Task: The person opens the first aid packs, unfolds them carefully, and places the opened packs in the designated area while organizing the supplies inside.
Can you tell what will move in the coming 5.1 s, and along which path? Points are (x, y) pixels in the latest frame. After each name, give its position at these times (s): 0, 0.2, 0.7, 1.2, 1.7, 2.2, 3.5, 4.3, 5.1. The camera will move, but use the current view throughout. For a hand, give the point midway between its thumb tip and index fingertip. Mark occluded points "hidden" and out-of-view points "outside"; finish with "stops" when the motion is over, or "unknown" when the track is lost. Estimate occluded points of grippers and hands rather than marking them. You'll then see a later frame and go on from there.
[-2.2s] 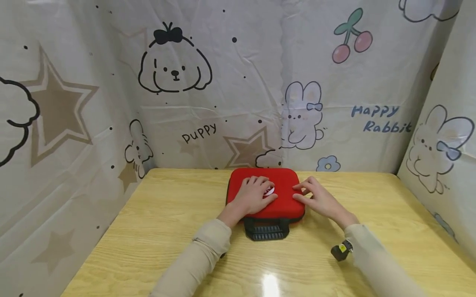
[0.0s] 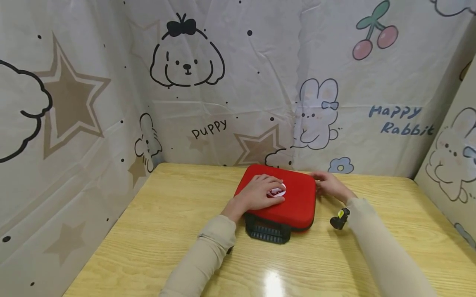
right hand: (306, 180) (307, 182) (308, 182) (314, 185) (308, 187) (312, 190) (312, 190) (317, 198) (308, 214)

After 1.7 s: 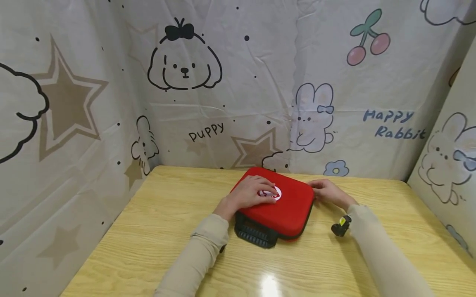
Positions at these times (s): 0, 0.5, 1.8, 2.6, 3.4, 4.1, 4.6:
right hand: (304, 189) (308, 192) (308, 192) (313, 200) (304, 216) (303, 222) (300, 227)

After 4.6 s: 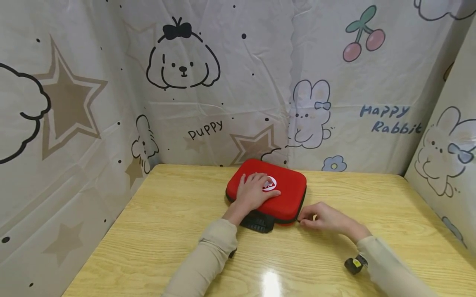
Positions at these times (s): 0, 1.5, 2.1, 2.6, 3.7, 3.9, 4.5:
left hand: (274, 186) (265, 200) (266, 200) (269, 200) (275, 196) (275, 195) (268, 203)
right hand: (298, 222) (311, 207) (307, 213) (296, 218) (283, 222) (284, 221) (299, 216)

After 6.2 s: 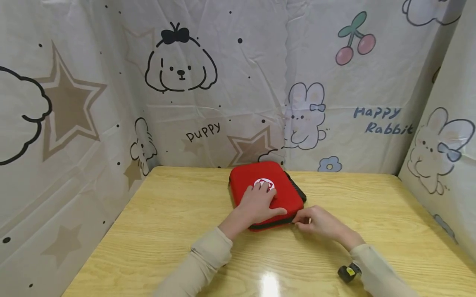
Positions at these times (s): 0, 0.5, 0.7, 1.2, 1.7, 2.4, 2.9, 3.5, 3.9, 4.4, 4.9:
left hand: (278, 203) (267, 209) (270, 209) (277, 207) (284, 204) (275, 205) (276, 204) (277, 205) (276, 205) (274, 206) (263, 201)
right hand: (293, 223) (303, 216) (304, 217) (299, 223) (294, 228) (293, 227) (288, 227) (292, 202) (293, 183) (293, 181) (297, 188)

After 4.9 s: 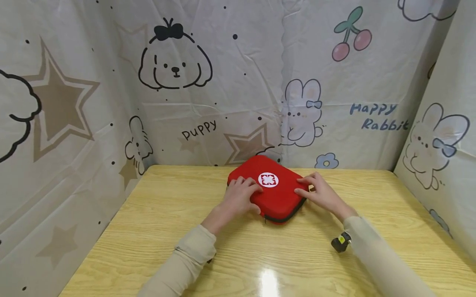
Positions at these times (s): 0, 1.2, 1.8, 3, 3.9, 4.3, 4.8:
left hand: (260, 199) (244, 189) (272, 190) (302, 212) (298, 202) (295, 194) (287, 185)
right hand: (294, 185) (294, 204) (308, 209) (306, 212) (302, 209) (297, 207) (295, 204)

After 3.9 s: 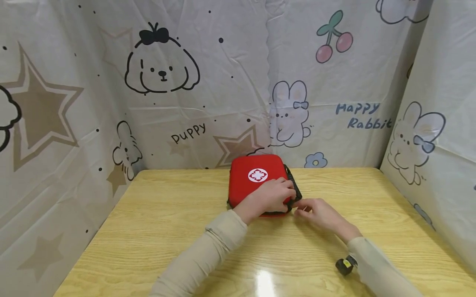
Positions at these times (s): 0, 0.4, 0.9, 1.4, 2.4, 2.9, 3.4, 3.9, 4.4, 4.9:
red zippered first aid case: (260, 186) (258, 183) (257, 181) (254, 181) (248, 183) (248, 187) (247, 190) stops
left hand: (288, 202) (284, 194) (275, 185) (258, 174) (212, 171) (199, 184) (190, 204) (190, 209) (204, 199) (228, 185)
right hand: (292, 208) (287, 207) (285, 204) (284, 203) (292, 205) (300, 206) (302, 206) (305, 206) stops

